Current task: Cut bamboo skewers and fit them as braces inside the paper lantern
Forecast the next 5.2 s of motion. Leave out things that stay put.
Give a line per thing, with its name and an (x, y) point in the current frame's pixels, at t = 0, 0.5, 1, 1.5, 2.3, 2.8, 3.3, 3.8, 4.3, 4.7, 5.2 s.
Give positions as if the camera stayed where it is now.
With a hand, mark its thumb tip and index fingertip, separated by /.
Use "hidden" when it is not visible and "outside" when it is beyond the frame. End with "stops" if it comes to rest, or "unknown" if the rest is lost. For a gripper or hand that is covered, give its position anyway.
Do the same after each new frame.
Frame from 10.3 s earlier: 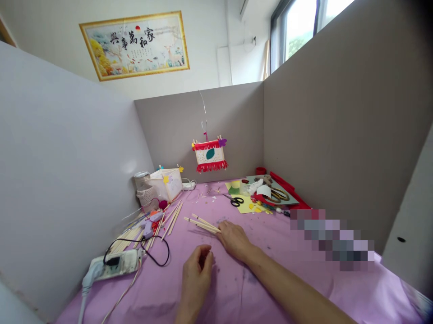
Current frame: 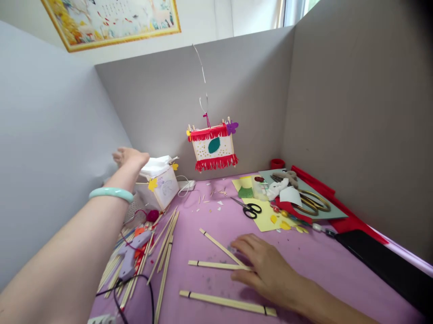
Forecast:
bundle of bamboo sticks tied with black bands: (229, 268) (221, 253) (241, 228) (234, 237) (223, 235) (224, 233) (223, 232) (220, 231) (222, 231) (224, 237) (238, 204)
right hand: (235, 273)/(231, 252) (237, 268)/(228, 258) (239, 238)/(235, 236) (225, 257)/(223, 261) (224, 260)/(216, 250) (224, 257)/(218, 259) (225, 259)/(219, 261) (225, 256)/(218, 259) (226, 258)/(221, 267) (227, 257)/(222, 268) (242, 226)/(238, 229)

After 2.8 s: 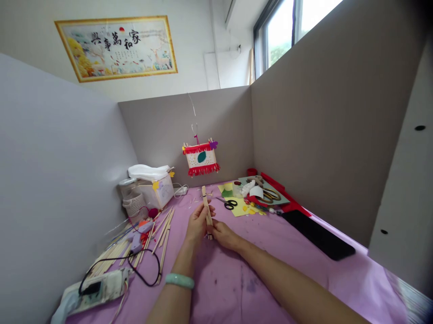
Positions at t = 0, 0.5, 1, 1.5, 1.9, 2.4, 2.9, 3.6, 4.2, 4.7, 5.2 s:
bundle of bamboo sticks tied with black bands: (207, 211) (206, 210) (205, 209) (205, 208) (207, 212) (218, 195) (237, 193) stops
left hand: (208, 207)/(210, 201) (208, 207)/(210, 204) (208, 207)/(210, 205) (209, 208)/(211, 203) (210, 208)/(211, 206) (203, 189)/(205, 190) (220, 172)/(217, 172) (210, 170)/(208, 169) (211, 171)/(208, 171) (211, 178)/(209, 175) (199, 177)/(193, 172)
right hand: (207, 226)/(203, 230) (208, 228)/(204, 230) (208, 227)/(203, 231) (208, 227)/(206, 234) (209, 226)/(206, 235) (220, 209)/(217, 211) (234, 202)/(232, 204) stops

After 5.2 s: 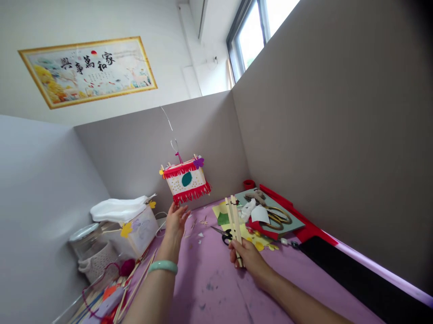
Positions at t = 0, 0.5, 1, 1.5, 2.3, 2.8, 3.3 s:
bundle of bamboo sticks tied with black bands: (235, 229) (231, 229) (203, 279) (189, 276) (215, 249) (250, 247) (247, 242)
left hand: (184, 207)/(176, 201) (193, 221)/(188, 213) (206, 271)/(210, 264) (193, 276)/(194, 267) (197, 266)/(198, 269) (161, 284)/(158, 280) (151, 289)/(145, 285)
right hand: (231, 239)/(231, 246) (228, 247)/(228, 250) (198, 310)/(200, 314) (202, 311)/(199, 312) (228, 267)/(225, 256) (256, 251)/(256, 244) (256, 253)/(255, 248)

